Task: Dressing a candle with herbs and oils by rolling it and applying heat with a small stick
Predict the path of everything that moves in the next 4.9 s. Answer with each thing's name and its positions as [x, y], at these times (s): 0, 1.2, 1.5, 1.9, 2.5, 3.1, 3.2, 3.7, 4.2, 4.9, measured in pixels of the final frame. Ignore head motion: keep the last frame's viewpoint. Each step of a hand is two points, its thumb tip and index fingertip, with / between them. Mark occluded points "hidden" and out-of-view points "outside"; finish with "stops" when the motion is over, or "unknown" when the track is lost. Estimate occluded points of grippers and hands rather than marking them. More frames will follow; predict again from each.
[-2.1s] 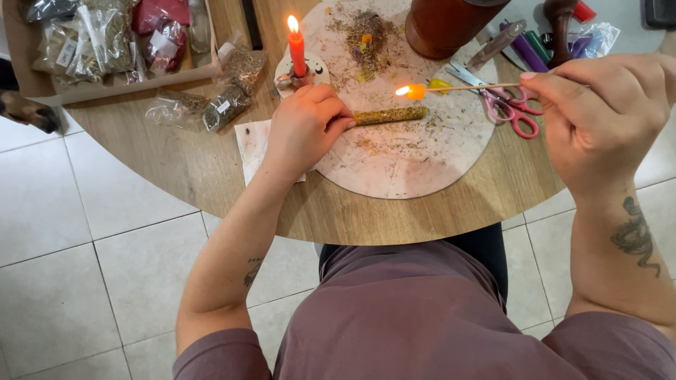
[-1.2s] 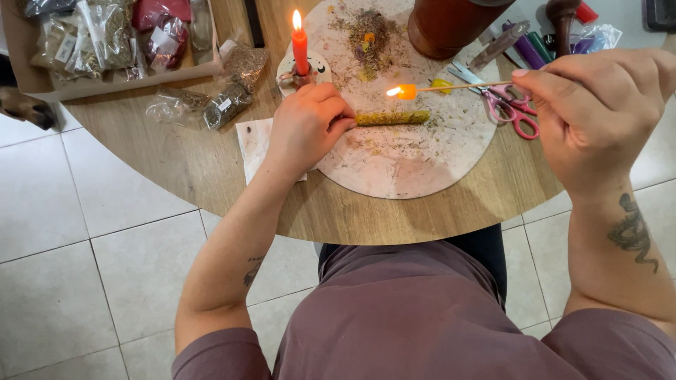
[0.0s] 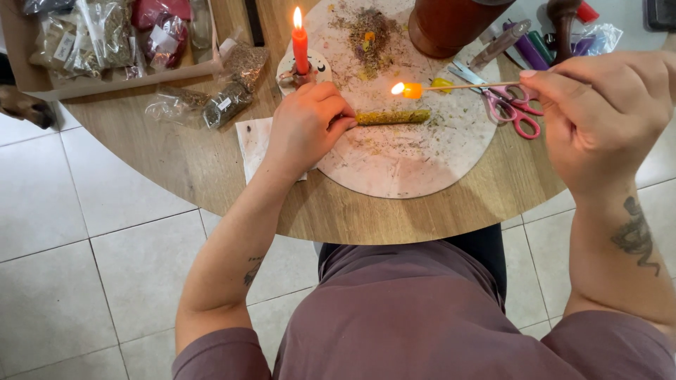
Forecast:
herb-coated yellow candle: [388, 117] [387, 116] [387, 116] [388, 115] [389, 115] [389, 115] [390, 116] [389, 115] [395, 117] [399, 136]
wooden skewer with yellow wax tip: [491, 84] [530, 93] [533, 94] [533, 96] [522, 93] [539, 161] [527, 135] [503, 125] [516, 134] [516, 134]
left hand: [355, 120]/[346, 119] [354, 119]/[346, 116] [355, 119]/[347, 117] [354, 120]/[346, 117] [356, 119]/[347, 117] [354, 118]/[348, 117] [355, 118]/[349, 119] [354, 117]/[349, 112] [356, 121]/[352, 117] [357, 137]/[351, 134]
right hand: [548, 54]/[528, 74] [575, 73]/[574, 82] [577, 76]/[576, 86] [579, 77]/[576, 88] [555, 91]/[559, 90] [541, 166]/[558, 149] [537, 142]/[549, 129] [509, 127]/[533, 111] [431, 135]/[434, 115] [435, 149]/[439, 137]

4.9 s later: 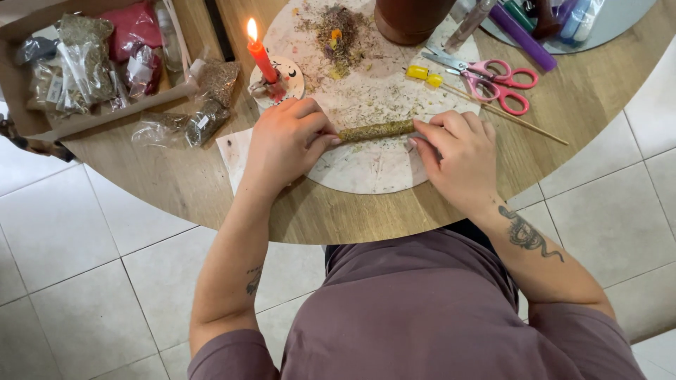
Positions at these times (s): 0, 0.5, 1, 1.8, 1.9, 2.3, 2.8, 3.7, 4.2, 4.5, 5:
left hand: [334, 137]/[327, 135] [396, 209]/[367, 133] [402, 208]/[374, 121] [405, 206]/[374, 121] [404, 198]/[374, 116] [405, 206]/[377, 123] [406, 199]/[372, 116] [407, 208]/[376, 127] [411, 207]/[382, 125] [408, 186]/[374, 103] [388, 222]/[326, 142]
right hand: [414, 139]/[417, 126] [392, 184]/[386, 157] [374, 173]/[383, 122] [376, 167]/[383, 124] [374, 161]/[382, 120] [376, 159]/[383, 124] [379, 156]/[381, 121] [381, 163]/[383, 130] [381, 162]/[385, 132] [381, 144]/[380, 108] [419, 191]/[420, 165]

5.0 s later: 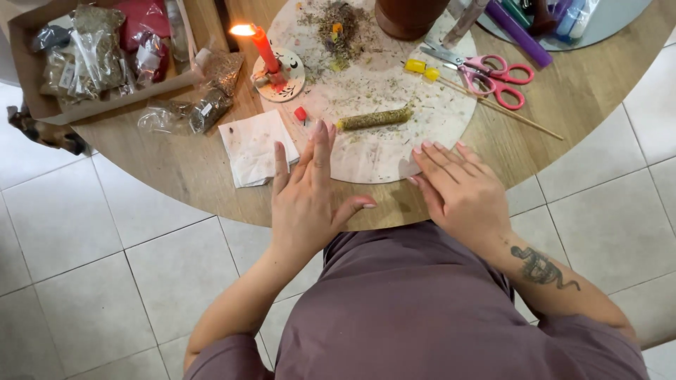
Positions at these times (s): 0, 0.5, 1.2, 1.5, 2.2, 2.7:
herb-coated yellow candle: [375, 119] [378, 114] [371, 99] [375, 111] [371, 96] [379, 99]
left hand: [380, 206]/[321, 125] [403, 196]/[373, 112] [403, 152]/[366, 72] [404, 180]/[366, 99] [321, 106]/[347, 57] [405, 156]/[374, 91]
right hand: [412, 178]/[413, 152] [376, 159]/[380, 112] [370, 129]/[376, 81] [382, 146]/[385, 105] [410, 94]/[395, 78] [385, 128]/[383, 90]

